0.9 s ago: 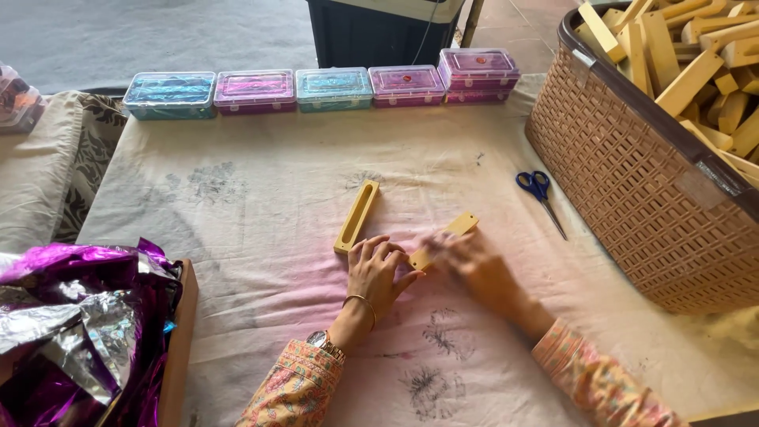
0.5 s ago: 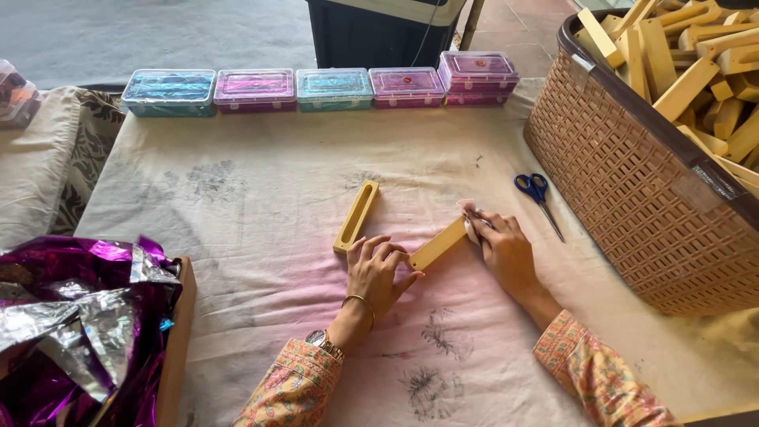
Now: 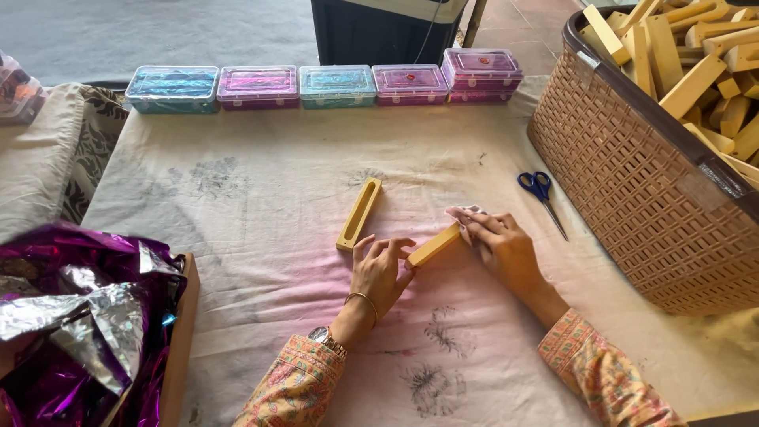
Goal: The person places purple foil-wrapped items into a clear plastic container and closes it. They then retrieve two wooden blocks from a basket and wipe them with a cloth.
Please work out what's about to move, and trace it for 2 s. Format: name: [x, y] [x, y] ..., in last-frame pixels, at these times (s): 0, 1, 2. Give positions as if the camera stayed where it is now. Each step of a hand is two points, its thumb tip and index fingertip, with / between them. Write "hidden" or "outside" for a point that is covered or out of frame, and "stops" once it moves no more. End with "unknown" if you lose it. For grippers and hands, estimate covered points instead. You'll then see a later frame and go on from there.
small pink-stained wiping cloth: [465, 217] [458, 220] [439, 236]
right hand: [461, 238]/[447, 221] [464, 239]/[453, 224] [452, 252]/[441, 242]

